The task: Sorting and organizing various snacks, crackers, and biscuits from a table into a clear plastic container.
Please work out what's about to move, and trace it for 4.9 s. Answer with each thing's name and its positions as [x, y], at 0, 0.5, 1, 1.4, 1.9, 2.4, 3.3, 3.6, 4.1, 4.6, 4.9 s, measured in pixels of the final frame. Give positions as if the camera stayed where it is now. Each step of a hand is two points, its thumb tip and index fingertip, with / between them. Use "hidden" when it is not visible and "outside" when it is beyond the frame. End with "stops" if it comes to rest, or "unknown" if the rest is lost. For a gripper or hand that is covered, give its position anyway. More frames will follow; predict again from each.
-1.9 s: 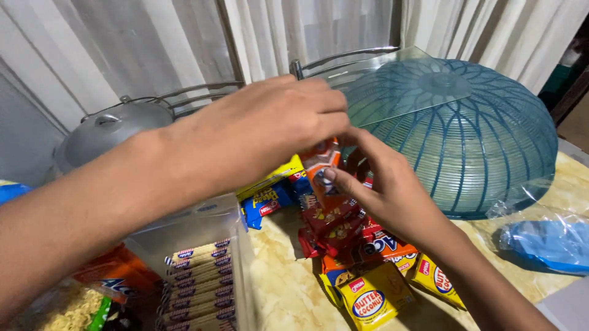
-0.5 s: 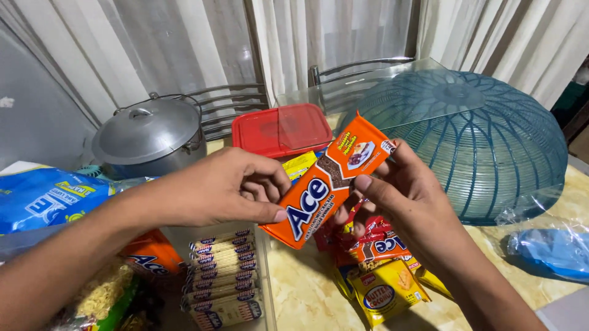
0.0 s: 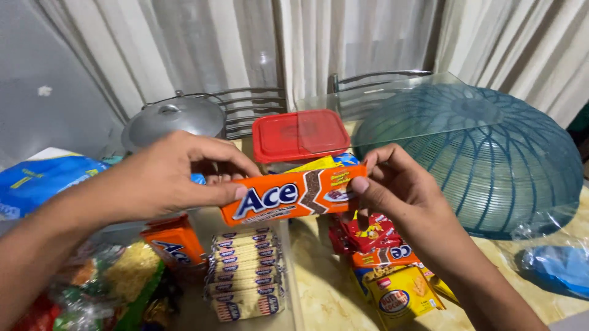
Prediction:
orange Ace cracker pack: [294, 194] [185, 210] [140, 259] [153, 258] [150, 261] [157, 271] [163, 274] [161, 275] [185, 260] stops
left hand: [239, 197]/[257, 180] [134, 180]/[138, 144] [128, 236]/[137, 210] [113, 238]/[128, 210] [112, 250]/[121, 227] [125, 267]/[125, 247] [136, 268]/[134, 238] [130, 268]/[121, 239] [156, 244]/[155, 201] [279, 219]/[279, 174] [352, 228]/[356, 200]
right hand: [360, 180]/[363, 173] [232, 255]/[230, 225] [140, 246]/[152, 215] [148, 244]/[161, 224] [149, 252]/[151, 227] [165, 259]/[170, 235] [169, 260]/[185, 240] [170, 258]/[187, 232] [173, 240]/[169, 197] [311, 210]/[309, 163] [398, 214]/[401, 176]

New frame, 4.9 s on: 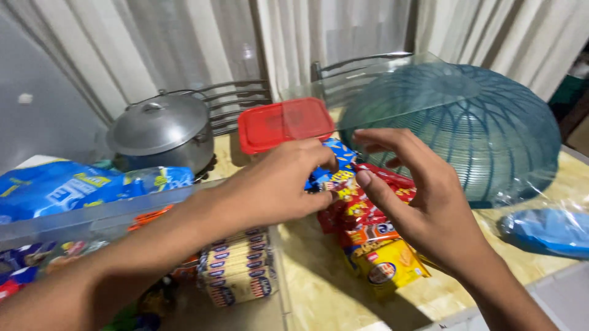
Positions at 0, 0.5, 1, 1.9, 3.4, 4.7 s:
orange Ace cracker pack: [371, 233] [371, 233] [384, 222] [373, 198] [331, 164] [351, 161]
left hand: [326, 196]/[329, 170] [351, 253]/[341, 239] [360, 267]/[342, 233] [338, 203]/[344, 196] [311, 142]/[300, 120] [301, 176]/[302, 152]
right hand: [362, 175]/[363, 139] [423, 215]/[420, 204] [423, 228]/[427, 219] [416, 218]/[409, 196] [357, 280]/[349, 232] [421, 139]/[414, 137]

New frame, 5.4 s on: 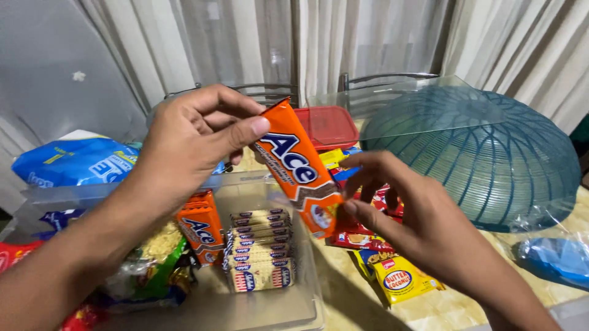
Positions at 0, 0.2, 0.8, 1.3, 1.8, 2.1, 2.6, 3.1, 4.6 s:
orange Ace cracker pack: [296, 170] [267, 181] [207, 239] [208, 234] [210, 245] [211, 246] [208, 246] stops
red Tiger biscuit pack: hidden hidden [361, 185] [361, 185] [361, 185] [361, 185] [361, 185] [361, 185] [378, 181]
left hand: [260, 125]/[260, 119] [224, 136]/[226, 125] [152, 203]/[158, 195] [152, 222]/[161, 204] [163, 235]/[164, 217] [164, 239]/[165, 219] [166, 235]/[168, 212] [191, 225]/[189, 199] [367, 185]/[364, 168]
right hand: [347, 208]/[347, 170] [302, 180]/[304, 116] [183, 214]/[194, 200] [186, 213]/[199, 204] [196, 227]/[192, 215] [197, 226]/[198, 214] [185, 227]/[184, 204] [198, 220]/[199, 192] [405, 187]/[403, 164]

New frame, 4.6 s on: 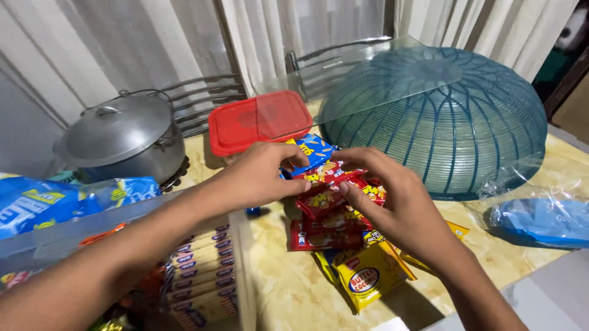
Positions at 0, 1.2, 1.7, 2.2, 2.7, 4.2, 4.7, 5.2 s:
red Tiger biscuit pack: [327, 175] [323, 163] [323, 222] [321, 173] [273, 189] [182, 283] [177, 277] [196, 268]
left hand: [307, 187]/[304, 165] [302, 172]/[314, 136] [293, 207]/[343, 163] [252, 176]/[253, 147] [206, 189]/[217, 174] outside/[147, 287] unknown
right hand: [343, 188]/[338, 158] [355, 177]/[354, 145] [334, 200]/[319, 181] [335, 187]/[325, 174] [287, 205]/[295, 155] [163, 299]/[143, 265] [178, 328]/[144, 253] [170, 323]/[143, 264]

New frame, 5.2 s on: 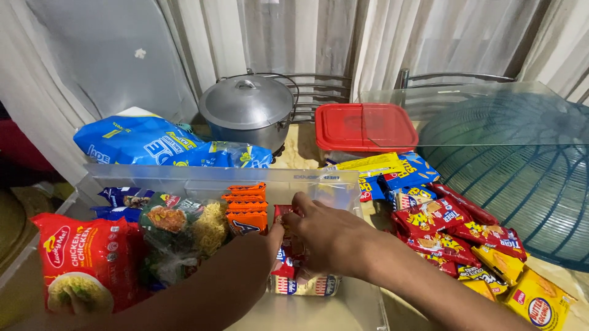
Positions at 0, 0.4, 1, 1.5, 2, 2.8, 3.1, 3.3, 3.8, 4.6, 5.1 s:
red Tiger biscuit pack: [431, 217] [431, 217] [431, 217] hidden hidden [463, 217] [512, 224] [544, 231] [556, 190] [439, 188] [348, 210]
left hand: outside/[286, 315] [282, 309]/[283, 280] [275, 224]/[287, 224] [395, 204]/[396, 179] [466, 221]/[460, 207] [441, 236]/[439, 204] [474, 224]/[525, 205] [504, 211]/[568, 204] [517, 168]/[511, 144] [396, 149]/[389, 133] [322, 182]/[317, 162]
right hand: [304, 284]/[282, 227] [300, 280]/[280, 242] [321, 215]/[313, 182] [443, 197]/[446, 147] [524, 222]/[535, 179] [547, 241]/[545, 207] [556, 227]/[563, 204] [554, 234]/[542, 208] [566, 226]/[566, 195] [454, 250]/[456, 210] [371, 272]/[362, 250]

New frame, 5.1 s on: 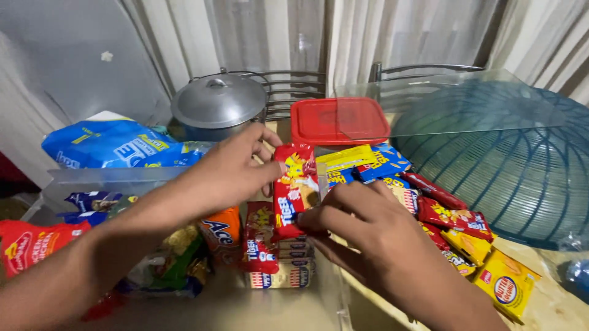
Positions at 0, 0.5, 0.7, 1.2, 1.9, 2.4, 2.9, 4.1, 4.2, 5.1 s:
red Tiger biscuit pack: [296, 190] [287, 223] [287, 232] [293, 231] [295, 234] [294, 240] [304, 240] stops
left hand: [281, 168]/[278, 149] [279, 225]/[273, 195] [274, 229]/[275, 208] [266, 267]/[267, 229] [268, 264]/[265, 242] [285, 245]/[285, 215] [344, 197]/[347, 162] [406, 174]/[405, 159] [405, 177]/[407, 162] [411, 182]/[408, 172]
right hand: [316, 249]/[306, 228] [295, 275]/[283, 258] [295, 256]/[288, 243] [297, 252]/[293, 240] [303, 243]/[305, 235] [296, 260]/[299, 225] [363, 210]/[348, 169] [458, 189]/[484, 139] [457, 190]/[485, 141] [447, 196]/[463, 158]

